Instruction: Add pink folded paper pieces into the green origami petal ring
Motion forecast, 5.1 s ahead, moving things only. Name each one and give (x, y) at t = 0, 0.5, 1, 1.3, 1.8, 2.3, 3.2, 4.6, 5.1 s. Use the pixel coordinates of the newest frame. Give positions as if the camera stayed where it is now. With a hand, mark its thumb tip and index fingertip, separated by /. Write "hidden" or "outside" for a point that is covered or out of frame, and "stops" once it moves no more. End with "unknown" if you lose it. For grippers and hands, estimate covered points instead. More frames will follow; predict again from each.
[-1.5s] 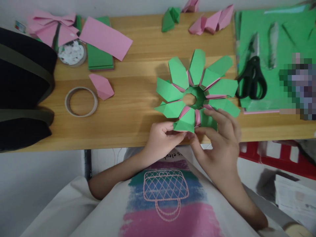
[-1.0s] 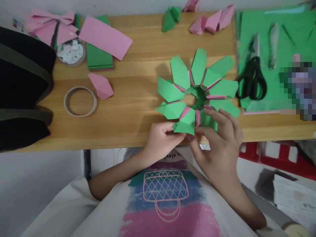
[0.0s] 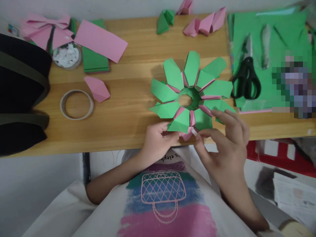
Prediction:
green origami petal ring: (190, 99) (190, 100) (188, 98) (186, 96) (191, 93) (187, 99) (189, 100) (188, 97) (189, 97)
folded pink paper piece: (187, 135) (191, 135) hidden hidden hidden (190, 132) (190, 134) (190, 132) (197, 133)
small white tape backing strip: (194, 132) (175, 50) hidden hidden hidden hidden hidden hidden hidden
right hand: (195, 133)/(199, 136) (179, 54)/(178, 61) (57, 53)/(59, 43) (56, 51)/(57, 40) unknown

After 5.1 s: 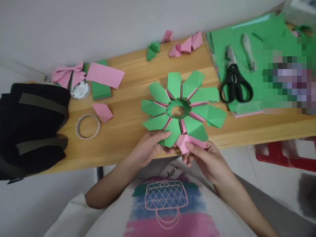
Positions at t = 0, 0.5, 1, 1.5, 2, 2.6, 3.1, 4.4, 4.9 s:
green origami petal ring: (179, 109) (184, 111) (184, 111) (184, 111) (184, 111) (182, 113) (181, 113) (187, 114) (188, 115)
folded pink paper piece: (188, 143) (205, 140) (207, 139) (210, 140) (209, 141) (209, 141) (209, 141) (209, 147) (209, 148)
right hand: (185, 144)/(185, 152) (205, 141)/(195, 149) (197, 139)/(197, 144) (206, 139)/(204, 145) (204, 140)/(202, 145) (204, 141)/(203, 147) (210, 138)/(204, 141) (203, 146)/(205, 153) (200, 147)/(203, 153)

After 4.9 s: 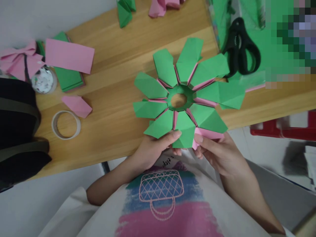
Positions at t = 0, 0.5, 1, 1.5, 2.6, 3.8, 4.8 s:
green origami petal ring: (180, 98) (179, 100) (179, 101) (175, 101) (174, 101) (170, 95) (142, 95)
folded pink paper piece: (204, 136) (201, 139) (200, 143) (200, 141) (196, 142) (193, 105) (161, 96)
left hand: (182, 130)/(182, 137) (187, 134)/(184, 134) (188, 135)/(187, 134) (187, 136)/(183, 139) (174, 136)/(167, 132) (177, 124)/(179, 119) (159, 115)/(160, 109)
right hand: (193, 136)/(198, 142) (192, 138)/(193, 141) (187, 135)/(191, 140) (199, 137)/(199, 141) (208, 129)/(199, 125) (191, 114)/(191, 114) (172, 108)/(168, 99)

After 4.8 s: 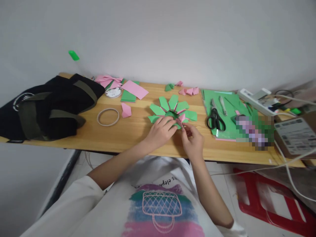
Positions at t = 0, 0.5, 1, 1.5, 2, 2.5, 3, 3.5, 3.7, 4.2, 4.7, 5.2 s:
green origami petal ring: (172, 116) (166, 113) (167, 110) (169, 110) (169, 110) (169, 110) (169, 110) (169, 110) (169, 110) (169, 110) (169, 110) (168, 103)
folded pink paper piece: (182, 118) (175, 128) (181, 124) (186, 122) (186, 122) (186, 122) (186, 122) (186, 122) (186, 122) (186, 122) hidden hidden
folded pink paper piece: (126, 110) (126, 110) (126, 110) (124, 107) (167, 145) (168, 144) (168, 148) (164, 148) (164, 145) (164, 146) (148, 119) (155, 103)
left hand: (175, 129)/(176, 128) (146, 126)/(147, 120) (118, 114)/(119, 112) (127, 112)/(125, 115) (162, 149)/(160, 152) (162, 145)/(160, 145) (164, 151)/(163, 147) (162, 148)/(160, 140) (161, 146)/(159, 137) (162, 147)/(160, 149) (148, 117)/(145, 119) (157, 100)/(155, 97)
right hand: (183, 129)/(181, 125) (179, 132)/(181, 127) (172, 123)/(178, 126) (175, 133)/(176, 136) (169, 142)/(168, 139) (169, 144)/(169, 150) (174, 139)/(171, 140) (168, 148)/(169, 139) (173, 143)/(171, 137) (172, 144)/(171, 139) (171, 119)/(171, 122) (169, 111)/(169, 117)

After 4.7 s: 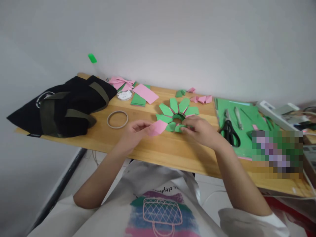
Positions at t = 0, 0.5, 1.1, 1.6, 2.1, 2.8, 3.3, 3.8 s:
green origami petal ring: (178, 118) (179, 112) (179, 114) stops
folded pink paper piece: (157, 128) (166, 111) (169, 115) (169, 113) (167, 114) (167, 124) stops
left hand: (158, 127)/(155, 127) (168, 109)/(166, 105) (167, 117)/(168, 113) (168, 119)/(168, 112) (165, 115)/(164, 112) (166, 119)/(163, 124) stops
right hand: (181, 129)/(180, 132) (179, 121)/(178, 126) (179, 122)/(180, 128) stops

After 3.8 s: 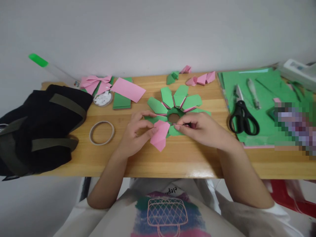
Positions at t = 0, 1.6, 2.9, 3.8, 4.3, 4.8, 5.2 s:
green origami petal ring: (175, 116) (175, 116) (181, 112) (182, 113) (178, 115) stops
folded pink paper piece: (160, 135) (166, 136) hidden (176, 140) (177, 143) stops
thin roll of tape: (102, 133) (102, 133) (102, 133) (121, 148) (138, 160) (146, 199) (156, 202)
right hand: (176, 126)/(180, 134) (176, 128)/(177, 135) (183, 133)/(179, 134) (186, 132)/(179, 132) (184, 152)/(174, 145) (157, 184)/(145, 180) (168, 184)/(161, 177)

